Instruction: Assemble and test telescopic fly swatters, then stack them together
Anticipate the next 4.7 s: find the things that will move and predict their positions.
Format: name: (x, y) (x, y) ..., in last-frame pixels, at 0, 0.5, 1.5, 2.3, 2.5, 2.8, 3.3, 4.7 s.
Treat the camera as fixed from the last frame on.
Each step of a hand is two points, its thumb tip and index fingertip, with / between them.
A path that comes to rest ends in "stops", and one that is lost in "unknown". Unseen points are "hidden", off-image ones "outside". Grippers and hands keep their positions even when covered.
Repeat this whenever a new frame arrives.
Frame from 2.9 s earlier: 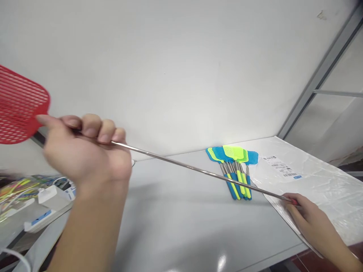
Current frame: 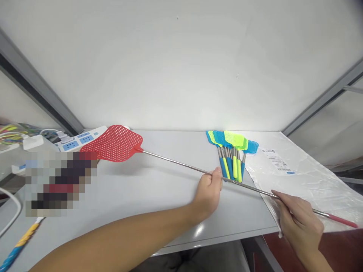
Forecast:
red telescopic fly swatter: (201, 171) (207, 174) (257, 182) (237, 180) (219, 181) (208, 169) (193, 165) (203, 167)
left hand: (221, 168)/(215, 190) (223, 170)/(218, 190) (199, 159)/(209, 164) (196, 159)/(210, 159) (204, 163)/(218, 164) (188, 147)/(201, 154) (165, 132)/(174, 133) (196, 143)/(204, 143)
right hand: (278, 201)/(273, 194) (280, 198)/(273, 188) (294, 197)/(292, 192) (239, 186)/(239, 186) (220, 184)/(219, 183) (230, 184)/(229, 179) (234, 209)/(231, 213) (212, 184)/(205, 189)

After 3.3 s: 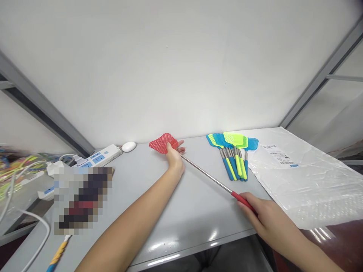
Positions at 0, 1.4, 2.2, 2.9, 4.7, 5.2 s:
red telescopic fly swatter: (199, 168) (208, 169) (234, 141) (226, 149) (227, 148) (225, 145)
left hand: (168, 142)/(177, 141) (197, 147)/(206, 147) (230, 173)/(235, 177) (232, 180)/(238, 168) (242, 158)/(222, 145) (243, 165)/(239, 151)
right hand: (241, 204)/(240, 209) (218, 184)/(212, 189) (238, 146)/(235, 151) (230, 149)/(233, 148) (252, 184)/(258, 173) (252, 185)/(258, 173)

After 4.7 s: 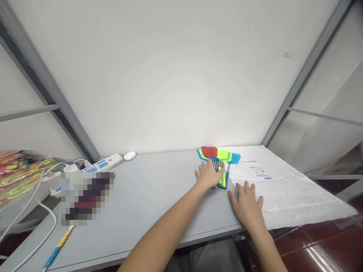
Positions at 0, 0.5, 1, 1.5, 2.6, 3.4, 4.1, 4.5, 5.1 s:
red telescopic fly swatter: (212, 161) (212, 159) (172, 169) (159, 170) (162, 162) stops
bunch of blue and green fly swatters: (220, 164) (219, 162) (183, 178) (163, 179) (169, 169) (169, 169) (170, 169) stops
left hand: (223, 169)/(208, 159) (225, 176)/(223, 164) (168, 194)/(179, 173) (169, 186)/(162, 166) (191, 194)/(192, 189) (179, 176)/(181, 179) (174, 172)/(171, 159) (157, 164)/(153, 160) (149, 166)/(150, 168)
right hand: (231, 192)/(238, 184) (230, 194)/(237, 184) (232, 195)/(237, 186) (176, 177)/(178, 164) (197, 160)/(199, 156) (196, 161)/(199, 156) stops

